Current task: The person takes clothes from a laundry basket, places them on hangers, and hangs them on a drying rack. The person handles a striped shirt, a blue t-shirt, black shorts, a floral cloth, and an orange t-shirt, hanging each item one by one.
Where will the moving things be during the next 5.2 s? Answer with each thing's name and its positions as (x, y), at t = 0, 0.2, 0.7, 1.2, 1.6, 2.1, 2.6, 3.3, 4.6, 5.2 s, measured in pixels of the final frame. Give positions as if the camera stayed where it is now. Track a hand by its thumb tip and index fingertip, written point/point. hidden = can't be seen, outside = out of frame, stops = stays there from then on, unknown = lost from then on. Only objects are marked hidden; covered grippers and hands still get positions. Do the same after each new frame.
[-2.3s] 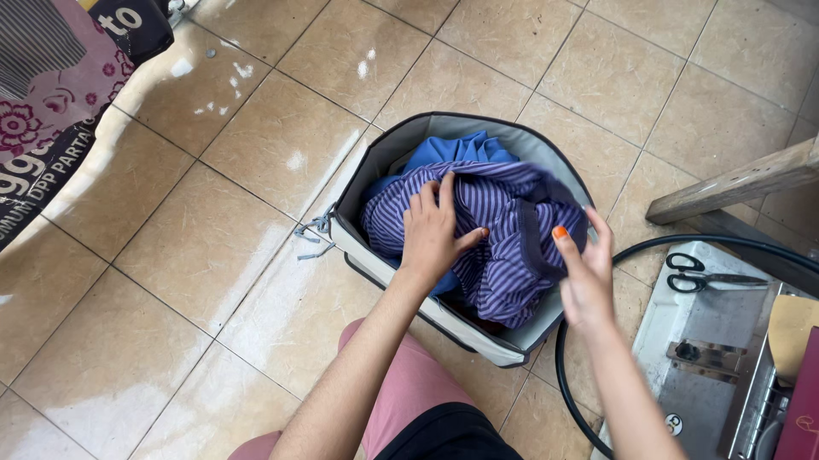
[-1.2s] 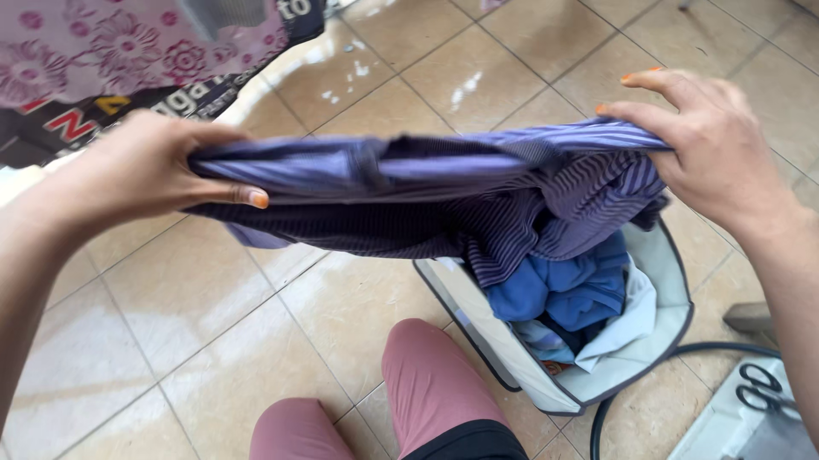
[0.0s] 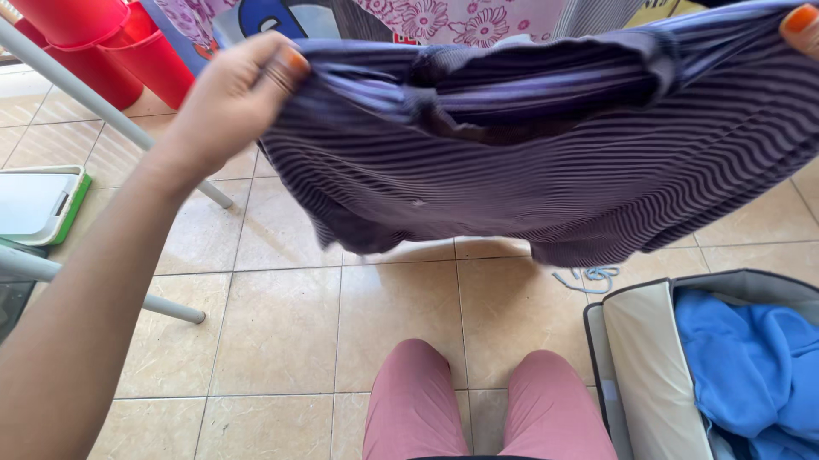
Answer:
purple striped t-shirt: (512, 160) (523, 175) (491, 198) (333, 199) outside outside outside (131, 332) outside outside
left hand: (308, 76)/(311, 74) (326, 114)/(307, 94) (281, 127)/(288, 118) outside/(3, 103) outside outside outside outside outside outside
right hand: (750, 60)/(753, 60) (769, 56)/(761, 56) (721, 73)/(710, 71) outside outside unknown

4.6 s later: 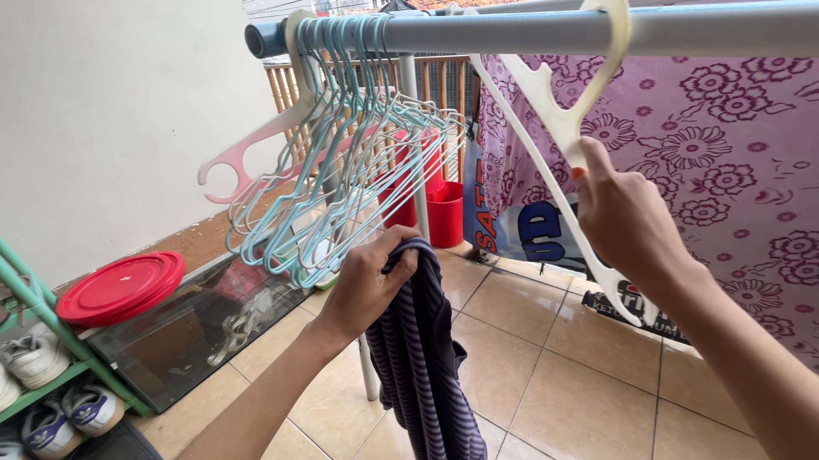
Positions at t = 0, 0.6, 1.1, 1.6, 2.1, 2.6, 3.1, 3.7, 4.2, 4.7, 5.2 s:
purple striped t-shirt: (420, 358) (471, 369) (439, 332) (468, 351) (679, 447) outside outside outside outside (707, 458) (716, 449)
white plastic hanger: (566, 134) (534, 103) (486, 152) (546, 192) (712, 413) outside outside outside outside outside outside
left hand: (422, 253)/(419, 238) (489, 251)/(486, 235) (465, 238)/(464, 222) (467, 233)/(466, 218) (703, 328)/(726, 334) (754, 356)/(730, 338) outside/(763, 399) (750, 376)/(733, 391) (704, 342)/(696, 360) (804, 391)/(773, 385) (804, 397)/outside
right hand: (582, 173)/(584, 153) (549, 94)/(554, 113) (485, 147)/(483, 145) (555, 230)/(559, 188) (671, 457)/(698, 447) outside outside outside outside outside outside

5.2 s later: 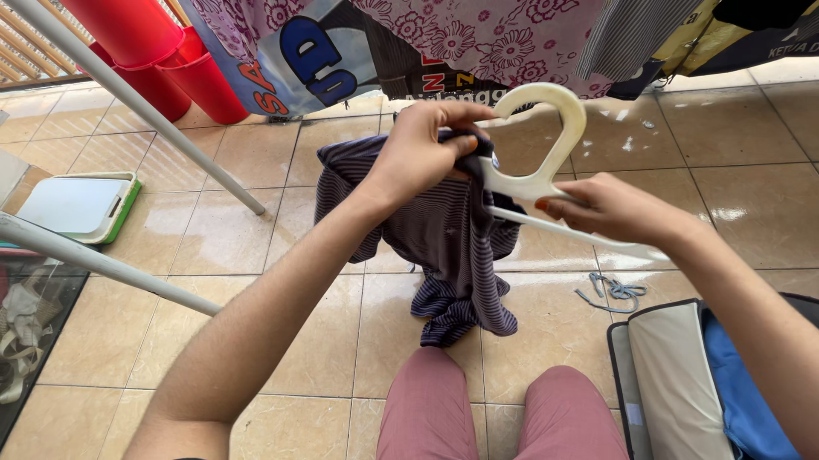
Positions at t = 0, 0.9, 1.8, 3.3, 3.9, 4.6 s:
purple striped t-shirt: (438, 224) (429, 245) (472, 232) (606, 165) (596, 139) outside
white plastic hanger: (531, 189) (548, 180) (501, 158) outside outside outside
left hand: (478, 143)/(500, 104) (425, 189)/(427, 175) (395, 173)/(393, 162) (428, 8)/outside outside outside
right hand: (542, 211)/(544, 216) (510, 256)/(501, 224) (586, 174)/(575, 151) outside outside unknown

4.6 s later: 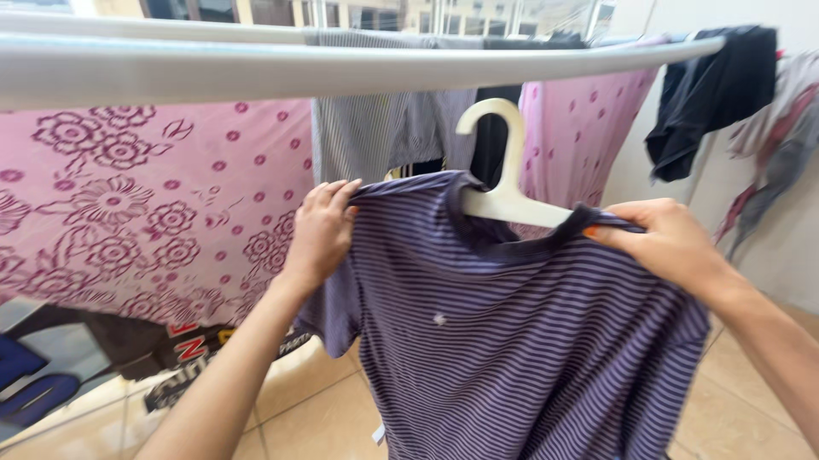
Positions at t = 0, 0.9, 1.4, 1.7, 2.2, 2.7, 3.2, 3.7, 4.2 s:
purple striped t-shirt: (518, 332) (628, 275) (611, 273) (592, 279) (627, 269) (588, 259) (601, 261) (595, 248) (596, 259)
white plastic hanger: (505, 204) (636, 120) (628, 120) (609, 135) (642, 124) (634, 127) (635, 132) (631, 124) (635, 125)
left hand: (354, 209)/(356, 181) (503, 211)/(521, 163) (514, 202)/(524, 165) (494, 143)/(501, 119) (500, 127)/(507, 123) (453, 125)/(459, 121) (517, 114)/(507, 126) (499, 137)/(499, 120) (509, 176)/(510, 131)
right hand: (593, 232)/(590, 218) (710, 147)/(713, 136) (707, 174)/(710, 159) (744, 227)/(727, 211) (780, 130)/(775, 129) (744, 167)/(747, 152) (742, 150)/(743, 142) (739, 168)/(750, 137) (718, 239)/(731, 188)

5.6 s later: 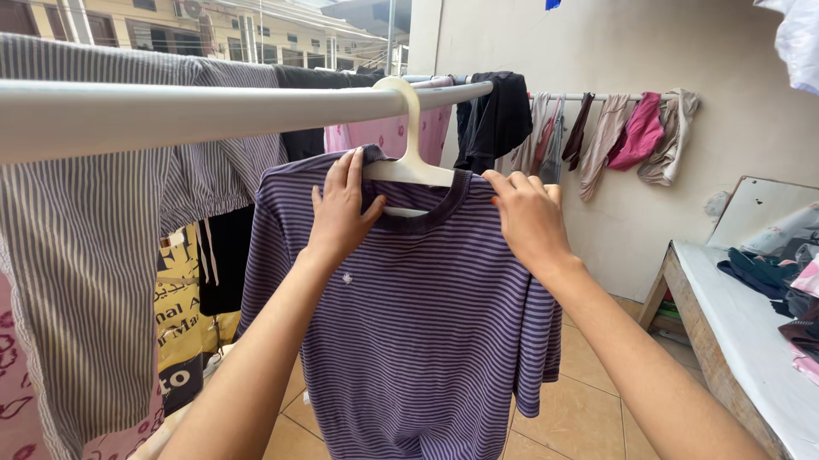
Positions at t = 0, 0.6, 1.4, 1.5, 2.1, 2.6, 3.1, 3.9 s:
purple striped t-shirt: (416, 313) (413, 325) (410, 324) (411, 323) (407, 319) (403, 326) (403, 314) (419, 341)
white plastic hanger: (411, 170) (416, 182) (416, 180) (415, 179) (416, 179) (414, 176) (414, 175) (419, 194)
left hand: (384, 202)/(356, 148) (368, 193)/(357, 162) (369, 187)/(357, 162) (369, 186)/(358, 162) (367, 188)/(358, 163) (364, 186)/(356, 161) (365, 184)/(357, 158) (364, 265)/(386, 219)
right hand: (495, 198)/(487, 175) (510, 204)/(490, 185) (508, 203)/(490, 186) (508, 200)/(489, 186) (505, 208)/(491, 189) (501, 203)/(487, 185) (504, 201)/(488, 183) (482, 334)/(481, 292)

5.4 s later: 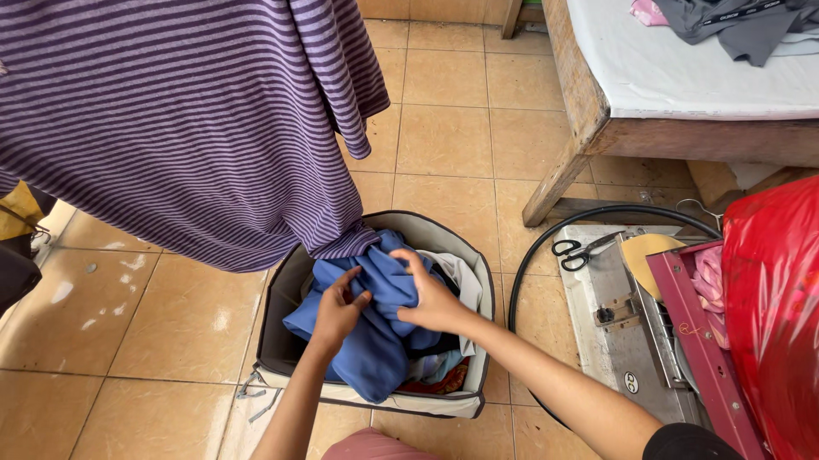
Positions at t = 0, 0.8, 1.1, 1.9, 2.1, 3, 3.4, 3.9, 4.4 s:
blue t-shirt: (369, 313) (375, 283) (353, 294) (158, 239) (275, 283) (193, 245) outside outside outside
left hand: (371, 295)/(359, 270) (370, 288)/(370, 242) (371, 272)/(372, 232) outside (354, 198)/(384, 128) (105, 46)/(74, 44) unknown
right hand: (398, 311)/(393, 262) (433, 203)/(396, 191) (447, 162)/(414, 161) (452, 83)/(436, 76) (359, 51)/(339, 54) (348, 321)/(333, 254) (286, 221)/(268, 179) outside outside

